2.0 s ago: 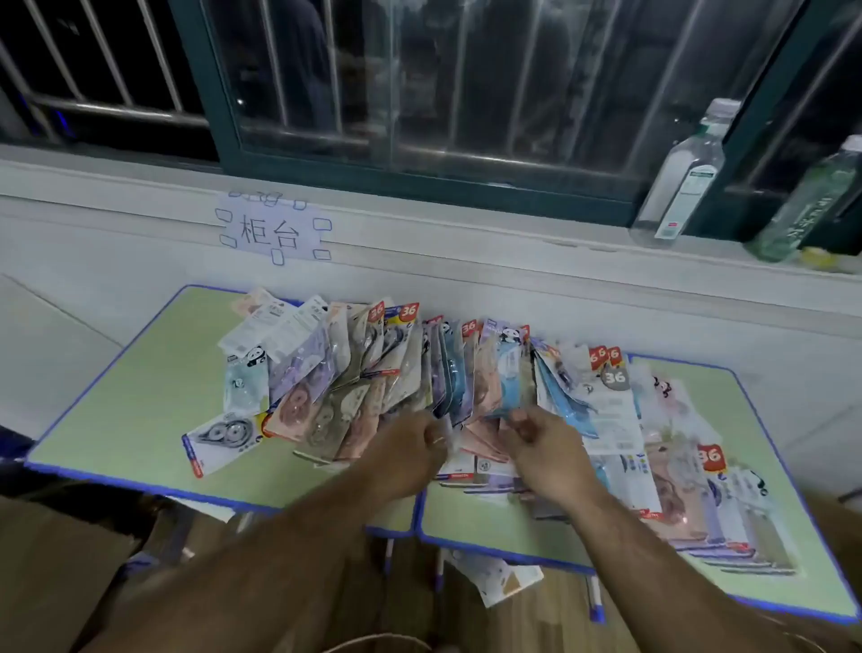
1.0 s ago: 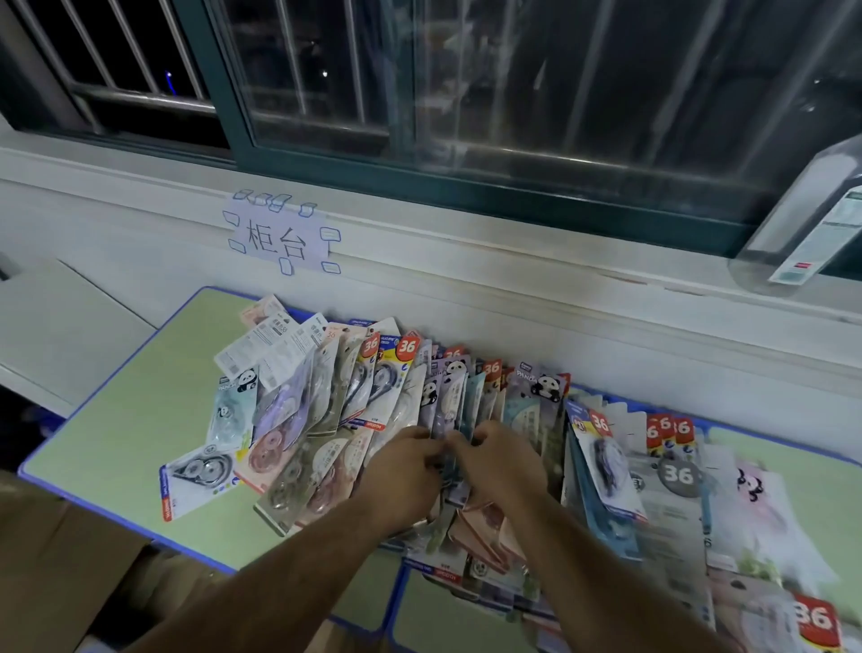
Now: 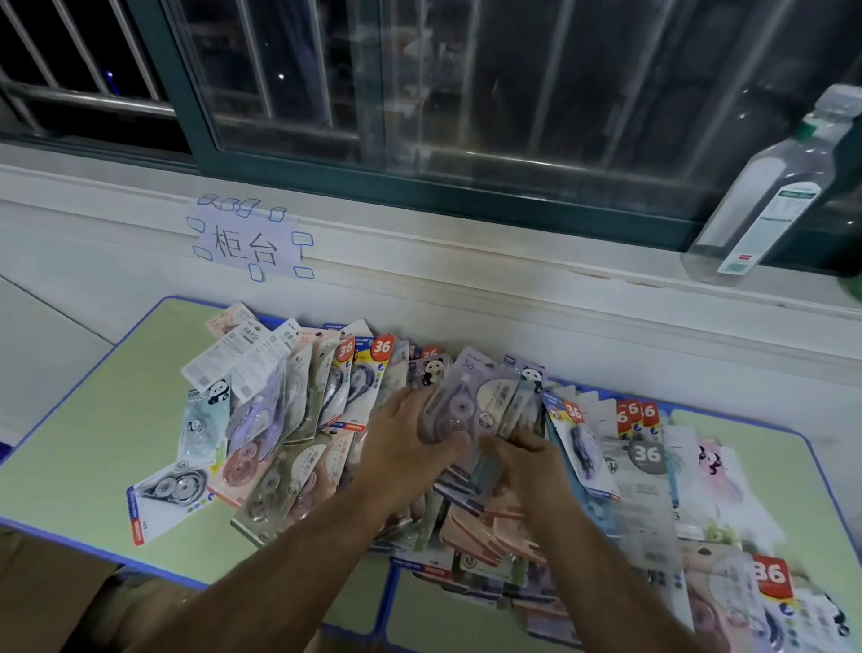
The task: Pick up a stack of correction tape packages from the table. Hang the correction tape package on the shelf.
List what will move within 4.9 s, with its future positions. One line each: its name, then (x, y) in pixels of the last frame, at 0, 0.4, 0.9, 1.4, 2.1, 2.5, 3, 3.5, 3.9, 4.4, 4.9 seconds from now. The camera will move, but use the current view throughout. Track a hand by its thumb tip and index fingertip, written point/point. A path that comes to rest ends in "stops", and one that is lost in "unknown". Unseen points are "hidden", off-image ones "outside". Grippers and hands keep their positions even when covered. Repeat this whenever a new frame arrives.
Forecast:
purple correction tape package: (467, 400) (496, 397) (537, 562) hidden hidden hidden hidden hidden hidden hidden hidden
left hand: (464, 434)/(442, 399) (496, 444)/(494, 414) (515, 622)/(537, 534) unknown
right hand: (480, 444)/(482, 451) (505, 416)/(489, 408) (528, 563)/(538, 554) unknown

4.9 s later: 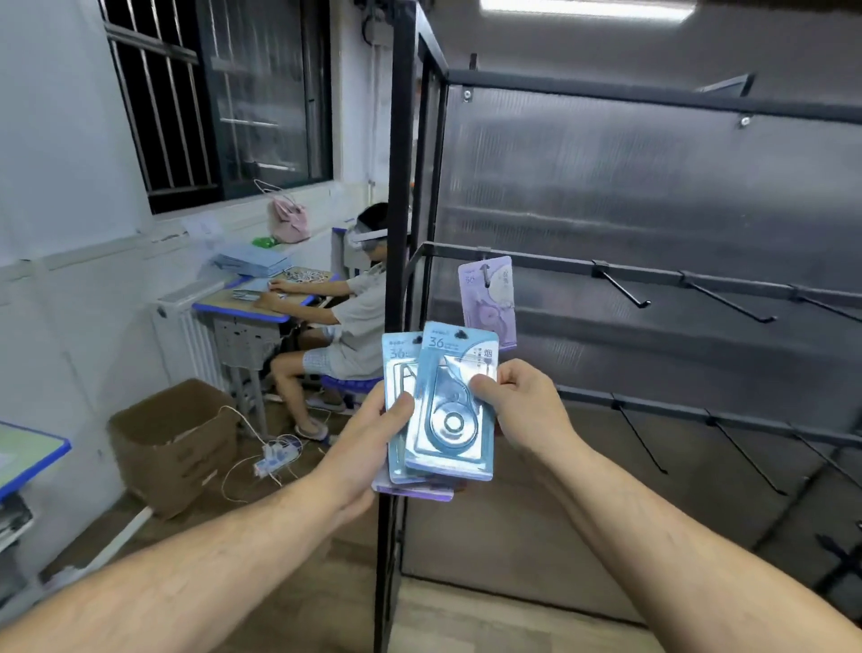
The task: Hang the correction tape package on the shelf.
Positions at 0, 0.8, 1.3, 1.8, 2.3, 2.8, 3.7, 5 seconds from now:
light blue correction tape package: (454, 400) (478, 329) (454, 293) (454, 293) (454, 293) (454, 293) hidden hidden
pink correction tape package: hidden hidden hidden (486, 374) (482, 337) (482, 335) hidden (449, 310)
light blue correction tape package: (401, 397) (404, 418) (413, 407) (437, 393) (410, 407) (407, 408) (475, 344) (481, 314)
purple correction tape package: (418, 493) (387, 499) (411, 492) (407, 490) (403, 489) (399, 487) (404, 414) (448, 404)
left hand: (412, 395)/(421, 379) (392, 410)/(399, 392) (398, 402)/(409, 380) (424, 391)/(433, 364) (399, 400)/(406, 374) (396, 405)/(400, 377) (396, 408)/(399, 370) (442, 402)/(433, 376)
right hand: (473, 380)/(492, 389) (506, 318)/(524, 325) (441, 390)/(436, 414) (491, 382)/(484, 395) (510, 336)/(499, 343) (508, 338)/(505, 344) (495, 327)/(500, 338) (463, 395)/(466, 401)

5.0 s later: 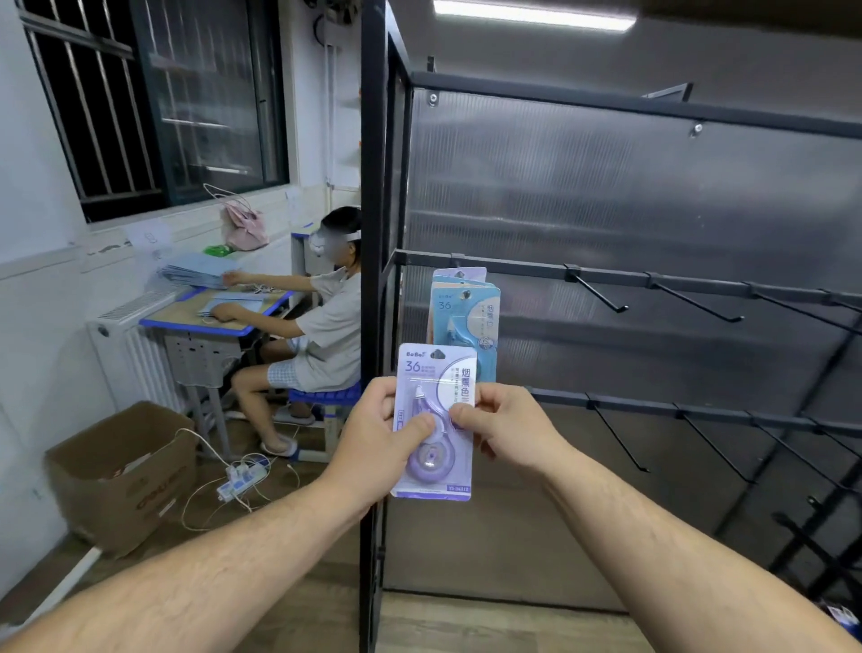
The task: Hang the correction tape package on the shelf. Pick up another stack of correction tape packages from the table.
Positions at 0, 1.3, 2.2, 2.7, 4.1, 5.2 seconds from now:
purple correction tape package: (435, 421) (457, 333) hidden hidden hidden hidden
left hand: (429, 420)/(417, 393) (417, 422)/(406, 383) outside outside outside outside
right hand: (450, 411)/(453, 417) (455, 385)/(460, 404) outside outside outside outside

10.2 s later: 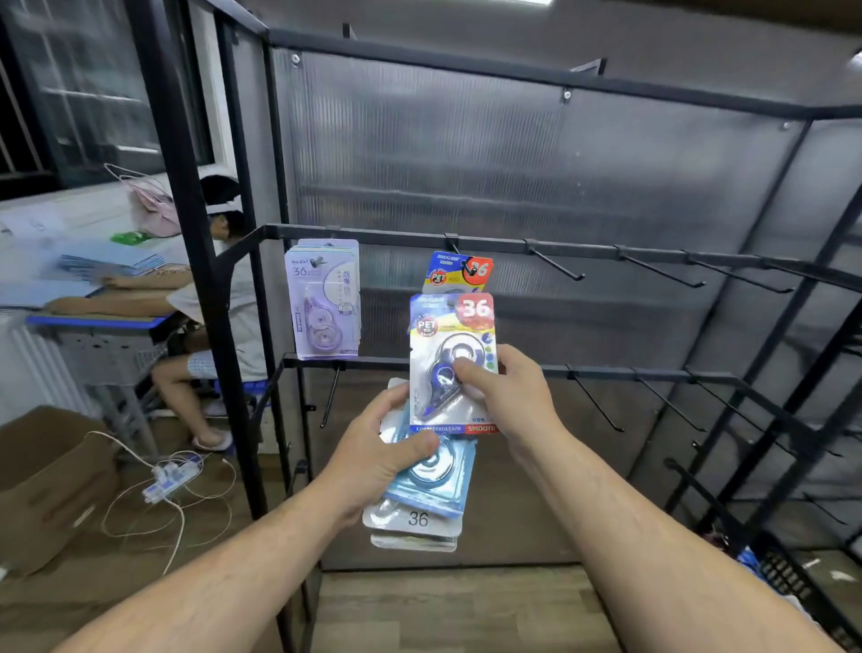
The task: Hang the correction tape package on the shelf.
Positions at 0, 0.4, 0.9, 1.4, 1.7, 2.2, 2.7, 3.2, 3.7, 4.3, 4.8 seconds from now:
red, blue and white correction tape package: (453, 364) (476, 319) (461, 318) (446, 281) stops
light blue correction tape package: (432, 464) (404, 418) (381, 414) (408, 410) (443, 396) (475, 329) (462, 321) (461, 306) hidden hidden hidden
white correction tape package: (412, 514) (393, 486) (370, 476) (399, 468) (411, 433) (415, 413) (396, 409) (421, 401) (472, 312) (458, 300) (444, 279)
olive correction tape package: (414, 541) (397, 522) (378, 518) (401, 512) (422, 500) (406, 497) (387, 499) (384, 434) (407, 429) (384, 430) (401, 420)
left hand: (442, 441)/(427, 390) (408, 420)/(392, 387) (380, 412)/(375, 406) (406, 409)/(401, 400) (410, 392)/(419, 396) (380, 426)/(403, 400) (372, 424)/(344, 349) (403, 404)/(388, 378) (396, 412)/(400, 383) (371, 416)/(378, 386) (387, 414)/(390, 380)
right hand: (455, 364)/(462, 360) (478, 323)/(486, 325) (471, 327)/(490, 347) (426, 384)/(443, 400) (448, 390)/(473, 389) (479, 326)/(498, 318) (471, 332)/(472, 334) (427, 409)/(431, 397) (480, 324)/(491, 312) (480, 315)/(501, 318) (459, 362)/(466, 347)

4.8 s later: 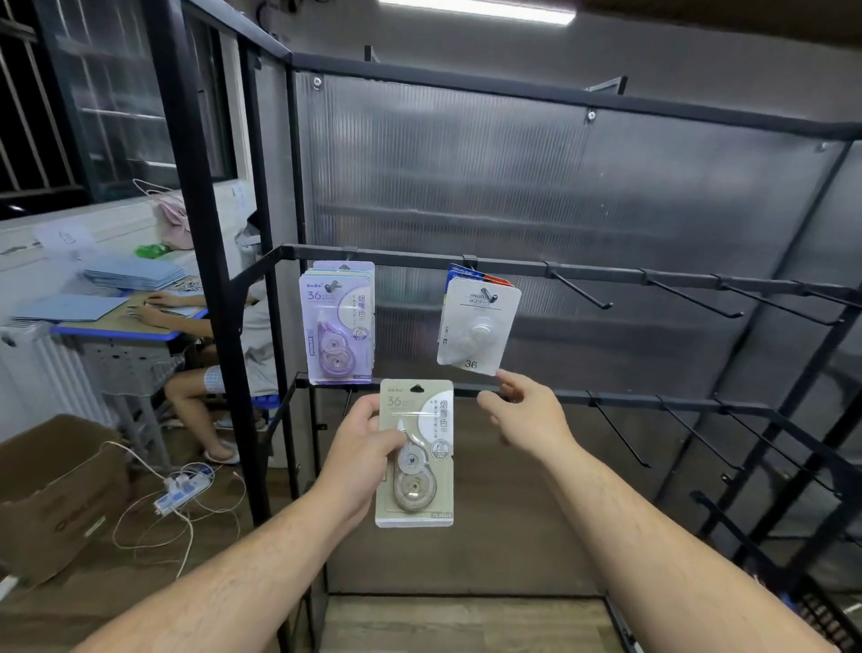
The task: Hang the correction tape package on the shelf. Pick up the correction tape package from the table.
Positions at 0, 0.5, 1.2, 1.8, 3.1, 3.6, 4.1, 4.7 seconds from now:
olive correction tape package: (415, 452) (467, 430) (481, 356) (471, 334) hidden hidden hidden hidden
left hand: (401, 445)/(405, 409) (452, 419)/(442, 404) (431, 433)/(433, 385) (427, 447)/(428, 399) outside outside outside outside
right hand: (477, 392)/(484, 374) (483, 429)/(483, 422) (496, 354)/(521, 360) (467, 402)/(464, 380) outside outside outside outside

